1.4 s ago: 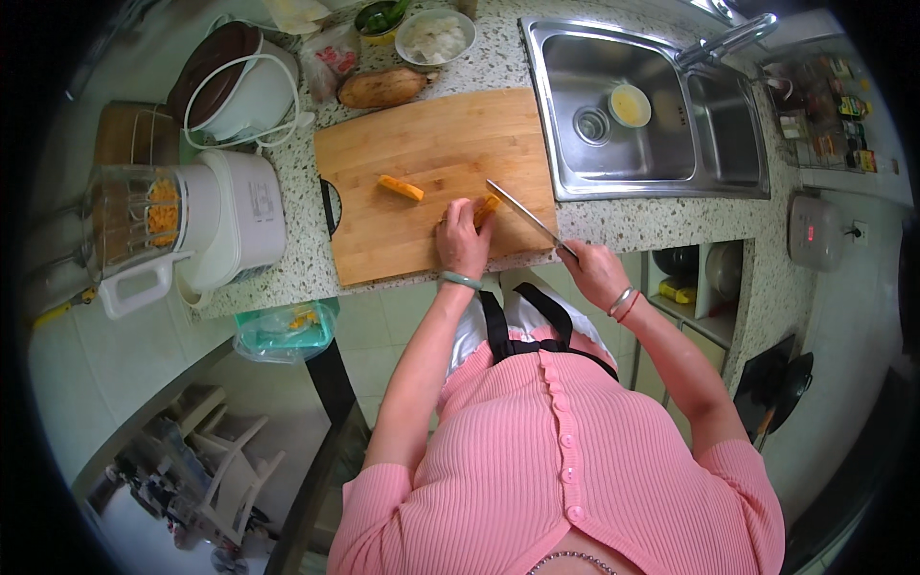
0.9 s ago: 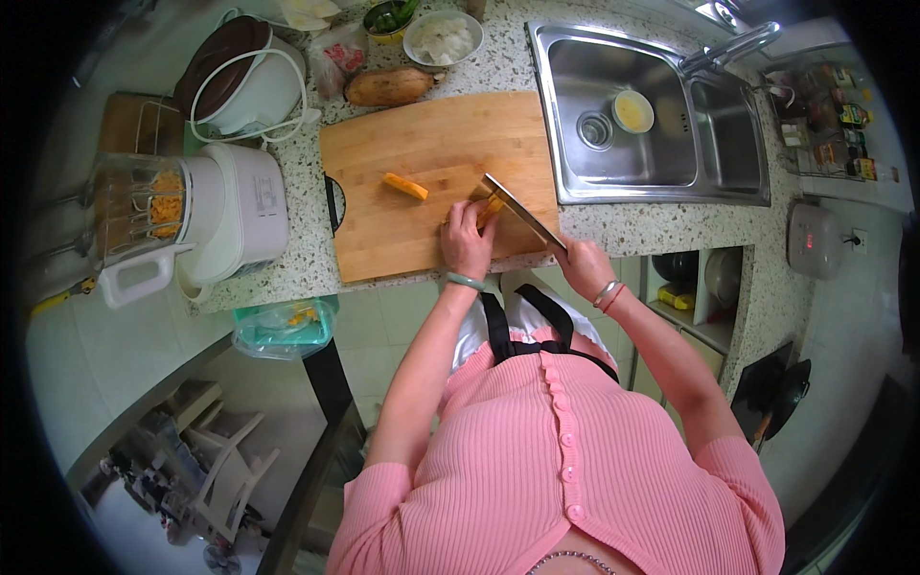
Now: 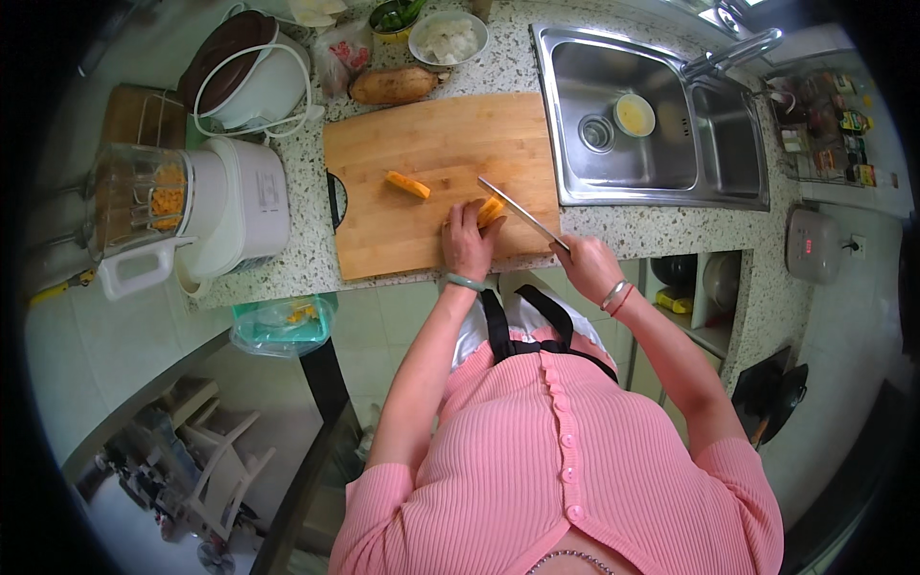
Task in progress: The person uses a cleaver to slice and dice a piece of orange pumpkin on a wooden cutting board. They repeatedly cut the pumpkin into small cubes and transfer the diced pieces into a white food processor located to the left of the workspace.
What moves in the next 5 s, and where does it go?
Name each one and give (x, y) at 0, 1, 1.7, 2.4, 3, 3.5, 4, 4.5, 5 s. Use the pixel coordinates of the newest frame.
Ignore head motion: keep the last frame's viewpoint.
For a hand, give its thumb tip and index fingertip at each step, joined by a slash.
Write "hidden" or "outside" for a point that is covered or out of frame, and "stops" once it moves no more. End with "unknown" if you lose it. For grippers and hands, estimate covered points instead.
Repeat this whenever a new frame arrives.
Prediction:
steel cleaver with black handle: (520, 211) (516, 218) (512, 221) stops
left hand: (496, 218)/(482, 204) (492, 221)/(476, 210) (490, 221)/(475, 214) (489, 224)/(475, 220) (485, 224)/(475, 219) (484, 225)/(475, 222) (482, 227)/(472, 220) (483, 225)/(474, 225) (478, 227)/(466, 221)
right hand: (552, 246)/(564, 254) (549, 253)/(560, 260) (544, 256)/(559, 262) (545, 257)/(558, 265) (542, 251)/(554, 259) (536, 255)/(550, 266) (541, 258)/(557, 268) (537, 262)/(553, 274) (548, 257)/(554, 256)

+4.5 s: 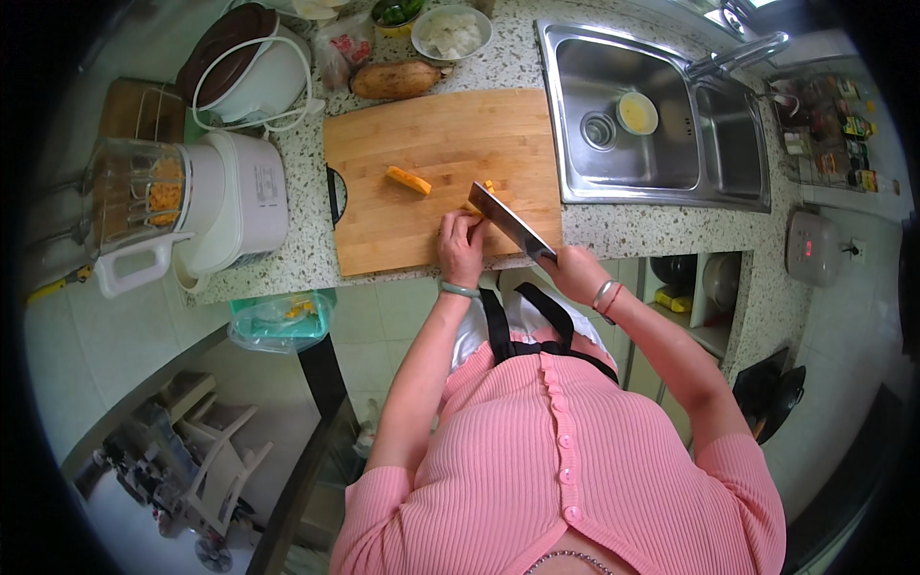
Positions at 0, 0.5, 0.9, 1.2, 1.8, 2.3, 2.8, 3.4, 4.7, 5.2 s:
steel cleaver with black handle: (512, 223) (507, 218) (514, 230) (529, 234) (527, 236) (540, 248) (526, 213) (497, 211) (185, 127) (490, 128)
orange pumpkin strips and cubes: (476, 210) (482, 210) (498, 207) (508, 208) (511, 208) (492, 195) (492, 189) (473, 188) hidden hidden
left hand: (484, 221)/(475, 221) (479, 223)/(467, 217) (459, 220)/(450, 214) (503, 222)/(500, 208) (504, 199)/(499, 188) (486, 187)/(485, 167) (488, 188)/(477, 166) (463, 182)/(460, 166) (100, 166)/(108, 158) (352, 180)/(352, 154)
right hand: (538, 259)/(553, 271) (549, 254)/(555, 253) (565, 257)/(563, 237) (568, 247)/(558, 218) (577, 244)/(560, 216) (585, 264)/(580, 248) (532, 246)/(539, 267) (491, 251)/(503, 273) (222, 178)/(247, 200) (512, 188)/(527, 153)

